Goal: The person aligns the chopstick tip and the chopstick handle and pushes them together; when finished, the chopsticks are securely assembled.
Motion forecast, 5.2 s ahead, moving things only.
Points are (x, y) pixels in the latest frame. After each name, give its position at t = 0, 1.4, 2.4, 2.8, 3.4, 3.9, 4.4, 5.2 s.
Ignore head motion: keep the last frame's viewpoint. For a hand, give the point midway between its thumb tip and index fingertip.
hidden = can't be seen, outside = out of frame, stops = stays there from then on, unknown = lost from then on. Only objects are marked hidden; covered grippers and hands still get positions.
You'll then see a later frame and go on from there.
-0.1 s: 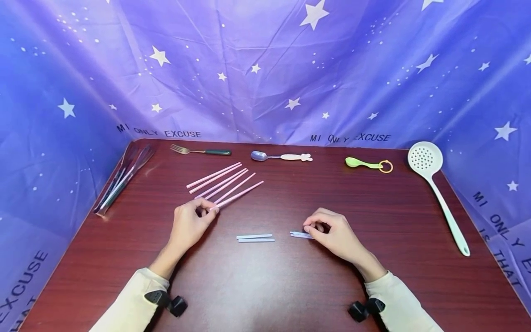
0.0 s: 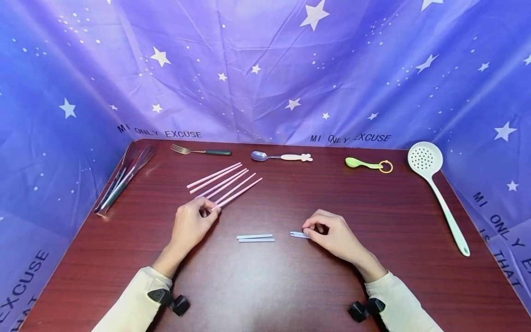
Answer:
blue chopstick handle: (255, 236) (255, 236) (256, 238) (256, 238) (256, 236) (256, 228) (262, 226) (264, 230)
left hand: (220, 210) (218, 214) (264, 242) (265, 242) (264, 239) (264, 231) (270, 229) (273, 233)

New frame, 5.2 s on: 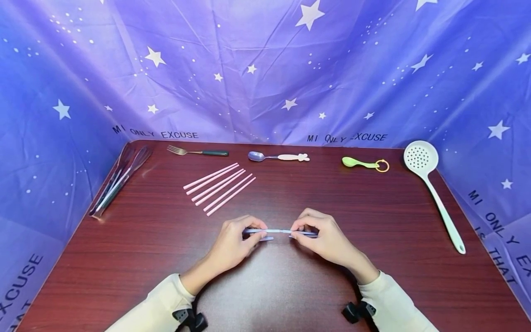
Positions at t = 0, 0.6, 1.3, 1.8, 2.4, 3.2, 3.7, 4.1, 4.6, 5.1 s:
blue chopstick handle: (261, 231) (264, 232) (263, 233) (265, 233) (262, 235) (246, 221) (234, 211) (230, 210) stops
blue chopstick tip: (299, 232) (298, 234) (298, 232) (298, 232) (297, 231) (280, 213) (259, 194) (255, 191) stops
left hand: (270, 233) (271, 235) (273, 236) (273, 238) (271, 238) (237, 228) (226, 221) stops
right hand: (296, 236) (294, 236) (292, 236) (290, 237) (294, 237) (311, 222) (309, 233) (306, 237) stops

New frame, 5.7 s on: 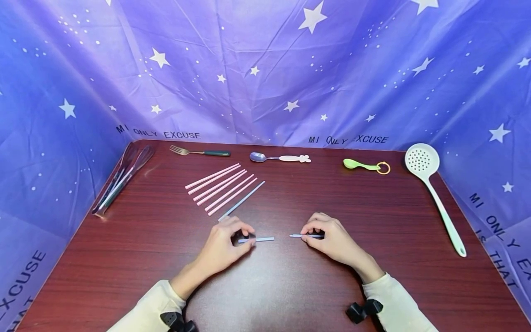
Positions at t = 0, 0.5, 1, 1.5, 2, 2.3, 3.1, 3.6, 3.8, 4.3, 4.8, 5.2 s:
blue chopstick handle: (256, 240) (257, 239) (256, 240) (259, 237) (261, 238) (261, 238) (266, 238) (265, 239) (265, 239) (267, 240) (262, 242) (262, 239)
left hand: (257, 239) (266, 242) (265, 241) (267, 239) (269, 241) (270, 241) (275, 240) (275, 242) (275, 241) (276, 243) (271, 245) (259, 243)
right hand: (306, 238) (306, 237) (306, 238) (303, 238) (298, 241) (298, 242) (297, 240) (295, 241) (294, 242) (293, 243) (293, 243) (296, 239)

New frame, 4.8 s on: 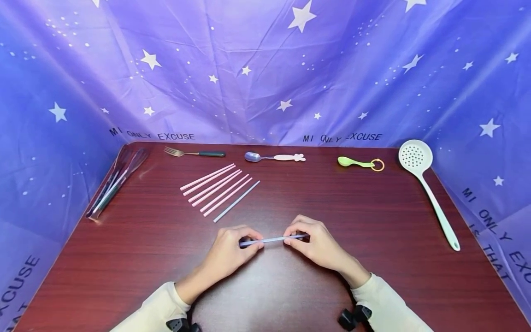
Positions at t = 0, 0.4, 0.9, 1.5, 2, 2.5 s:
blue chopstick handle: (257, 242) (257, 239) (249, 229) (232, 218) stops
blue chopstick tip: (291, 237) (291, 234) (282, 219) (257, 200) (253, 195) (254, 195)
left hand: (266, 245) (254, 243) (237, 236) (224, 227) stops
right hand: (288, 241) (291, 238) (287, 221) (269, 194) (266, 186) (265, 187)

